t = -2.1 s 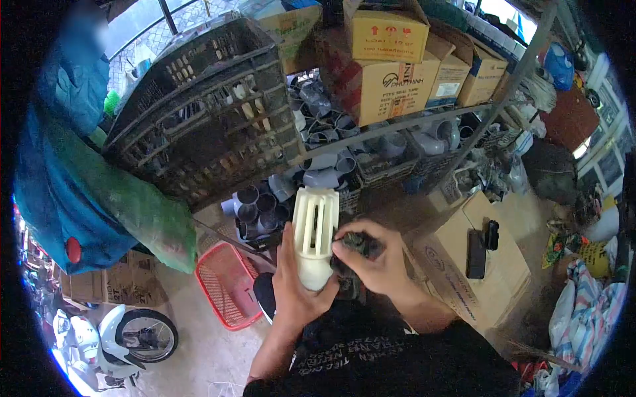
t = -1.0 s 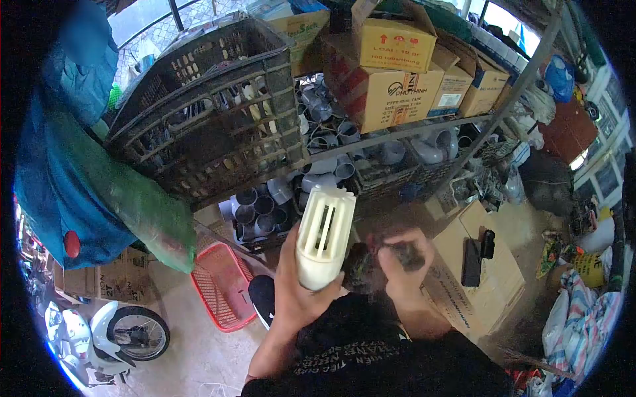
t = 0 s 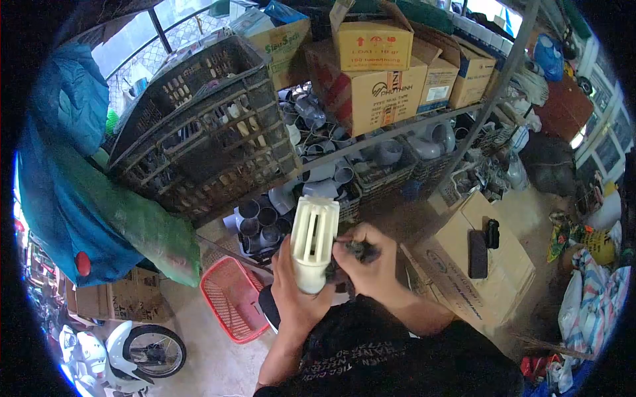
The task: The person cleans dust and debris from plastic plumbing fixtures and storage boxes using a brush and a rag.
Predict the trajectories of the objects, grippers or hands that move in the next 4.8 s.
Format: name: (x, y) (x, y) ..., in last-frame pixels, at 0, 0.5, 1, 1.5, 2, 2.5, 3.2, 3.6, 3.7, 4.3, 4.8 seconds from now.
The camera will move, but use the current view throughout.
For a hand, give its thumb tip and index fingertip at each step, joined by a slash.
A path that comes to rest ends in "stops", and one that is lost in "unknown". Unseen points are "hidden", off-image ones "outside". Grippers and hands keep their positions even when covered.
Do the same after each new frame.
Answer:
white plastic foot valve strainer: (314, 243) (325, 252) (333, 260) (314, 252) (308, 252) (322, 255) (329, 278) (311, 266) (312, 266) (301, 256) (302, 266)
dark patterned rag: (356, 254) (367, 220) (373, 237) (352, 272) (349, 270) (363, 251) (364, 248) (352, 265) (353, 272) (344, 275) (345, 272)
left hand: (330, 274)/(290, 238) (342, 284)/(308, 244) (336, 295)/(314, 244) (345, 288)/(315, 245) (345, 285)/(304, 248) (344, 287)/(304, 247) (347, 301)/(314, 256) (338, 286)/(290, 239) (339, 286)/(289, 239) (328, 279)/(279, 237) (318, 291)/(283, 239)
right hand: (337, 236)/(354, 242) (352, 205)/(361, 212) (373, 215)/(373, 216) (337, 273)/(336, 257) (332, 262)/(343, 256) (342, 234)/(354, 234) (341, 232)/(354, 227) (331, 268)/(337, 252) (334, 270)/(339, 255) (326, 269)/(330, 258) (326, 289)/(326, 268)

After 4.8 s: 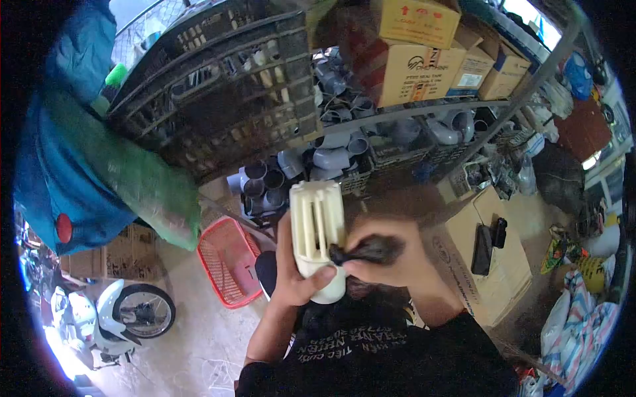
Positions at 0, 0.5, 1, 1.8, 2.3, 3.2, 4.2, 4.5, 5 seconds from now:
white plastic foot valve strainer: (319, 240) (330, 242) (335, 245) (318, 229) (320, 228) (329, 227) (328, 227) (329, 229) (324, 224)
dark patterned rag: (371, 254) (390, 248) (393, 228) (369, 250) (369, 250) (375, 227) (364, 243) (367, 227) (367, 218)
left hand: (335, 271)/(298, 207) (352, 275)/(307, 205) (342, 280)/(315, 205) (344, 268)/(310, 216) (342, 263)/(305, 213) (345, 259)/(309, 212) (340, 269)/(305, 203) (341, 265)/(307, 206) (332, 259)/(303, 202)
right hand: (347, 271)/(350, 247) (370, 246)/(379, 235) (367, 217)/(371, 204) (342, 245)/(346, 229) (346, 243)/(348, 232) (355, 218)/(360, 204) (345, 234)/(349, 217) (343, 222)/(348, 208) (342, 212)/(345, 202)

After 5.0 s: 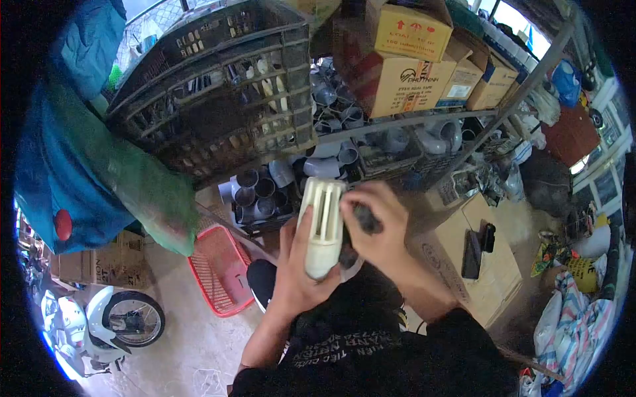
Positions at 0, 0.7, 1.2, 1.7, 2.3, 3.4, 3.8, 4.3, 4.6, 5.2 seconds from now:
white plastic foot valve strainer: (323, 228) (309, 226) (306, 228) (315, 228) (307, 230) (313, 232) (306, 230) (315, 235) (314, 232) (302, 224)
dark patterned rag: (365, 221) (362, 263) (344, 255) (350, 243) (350, 226) (344, 263) (343, 250) (358, 241) (359, 239) (343, 267)
left hand: (330, 262)/(304, 207) (327, 259)/(285, 212) (317, 260)/(280, 219) (316, 256)/(288, 219) (314, 255)/(284, 219) (327, 263)/(294, 210) (322, 265)/(291, 215) (328, 277)/(294, 215) (327, 280)/(294, 215) (310, 274)/(284, 206)
right hand: (341, 217)/(344, 207) (337, 256)/(340, 241) (324, 248)/(324, 232) (351, 239)/(345, 224) (329, 225)/(331, 211) (323, 259)/(324, 248) (331, 231)/(335, 222) (336, 235)/(338, 222) (338, 231)/(342, 220) (325, 258)/(327, 244)

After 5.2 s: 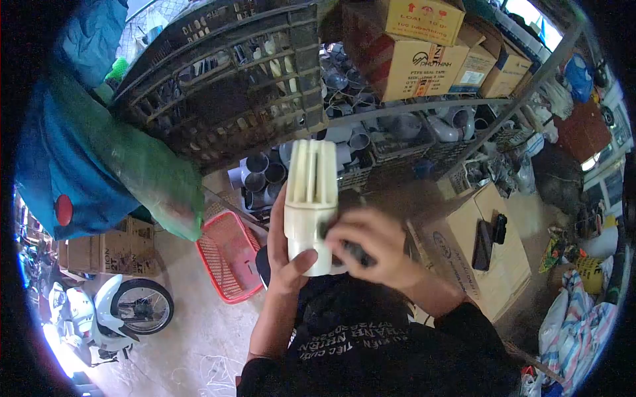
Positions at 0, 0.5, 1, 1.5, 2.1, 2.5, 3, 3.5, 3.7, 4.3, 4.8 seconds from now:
white plastic foot valve strainer: (311, 206) (314, 209) (316, 214) (320, 215) (323, 223) (320, 219) (321, 214) (327, 211) (332, 213) (320, 215) (327, 212)
dark patterned rag: (353, 252) (353, 262) (356, 262) (366, 222) (390, 219) (376, 259) (355, 270) (364, 262) (370, 246) (390, 239) (379, 252)
left hand: (318, 258)/(292, 188) (329, 259)/(292, 189) (331, 264)/(294, 191) (329, 266)/(292, 193) (323, 274)/(295, 191) (328, 270)/(294, 193) (334, 261)/(292, 191) (345, 263)/(305, 189) (344, 261)/(306, 192) (323, 266)/(292, 189) (344, 268)/(306, 190)
right hand: (334, 242)/(336, 226) (336, 248)/(342, 234) (339, 250)/(346, 240) (340, 244)/(346, 232) (372, 212)/(383, 200) (347, 255)/(344, 234) (344, 265)/(336, 247) (347, 262)/(341, 241) (349, 258)/(346, 237) (363, 233)/(364, 220) (354, 257)/(363, 235)

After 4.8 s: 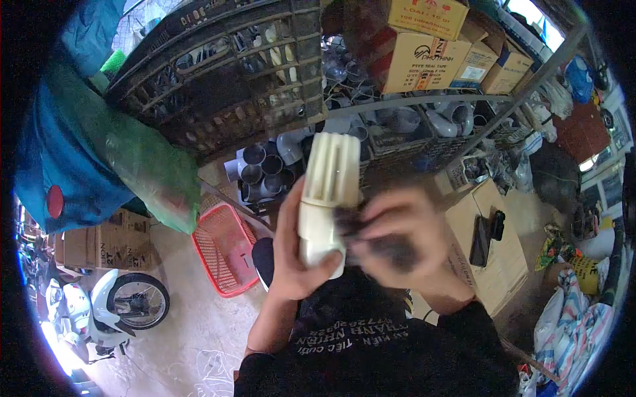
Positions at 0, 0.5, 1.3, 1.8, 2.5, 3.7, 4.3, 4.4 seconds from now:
white plastic foot valve strainer: (328, 203) (323, 201) (324, 200) (308, 195) (311, 194) (333, 199) (329, 239) (333, 239)
dark patterned rag: (382, 245) (331, 237) (371, 208) (339, 218) (338, 213) (382, 180) (355, 200) (349, 191)
left hand: (345, 261)/(306, 180) (341, 254)/(296, 186) (339, 250)/(298, 183) (343, 247)/(273, 194) (340, 241)/(280, 185) (344, 247)/(309, 186) (302, 279)/(358, 238) (310, 276)/(365, 243)
right hand: (356, 250)/(366, 227) (310, 217)/(327, 219) (418, 215)/(378, 192) (313, 235)/(325, 172) (317, 218)/(322, 185) (353, 193)/(350, 166) (352, 226)/(331, 159) (344, 213)/(335, 170)

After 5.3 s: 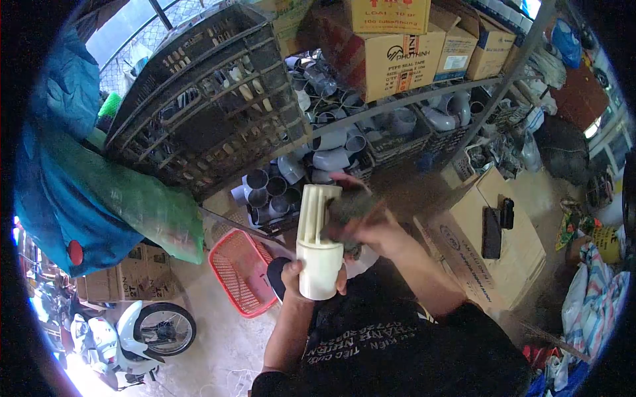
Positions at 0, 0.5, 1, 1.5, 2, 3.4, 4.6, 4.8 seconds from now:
white plastic foot valve strainer: (320, 242) (328, 244) (319, 245) (327, 253) (327, 246) (318, 229) (293, 226) (280, 229)
dark patterned rag: (350, 213) (354, 198) (350, 219) (353, 173) (336, 182) (329, 198) (323, 267) (338, 211)
left hand: (292, 266)/(339, 238) (336, 271)/(320, 226) (306, 270)/(330, 232) (303, 274)/(345, 241) (298, 266)/(345, 242) (300, 240)/(317, 223) (269, 242)/(297, 217) (250, 241)/(278, 212)
right hand: (361, 221)/(340, 178) (339, 206)/(344, 183) (366, 224)/(340, 182) (355, 175)/(337, 178) (337, 178)/(338, 163) (326, 222)/(332, 199) (324, 275)/(327, 260) (343, 218)/(343, 200)

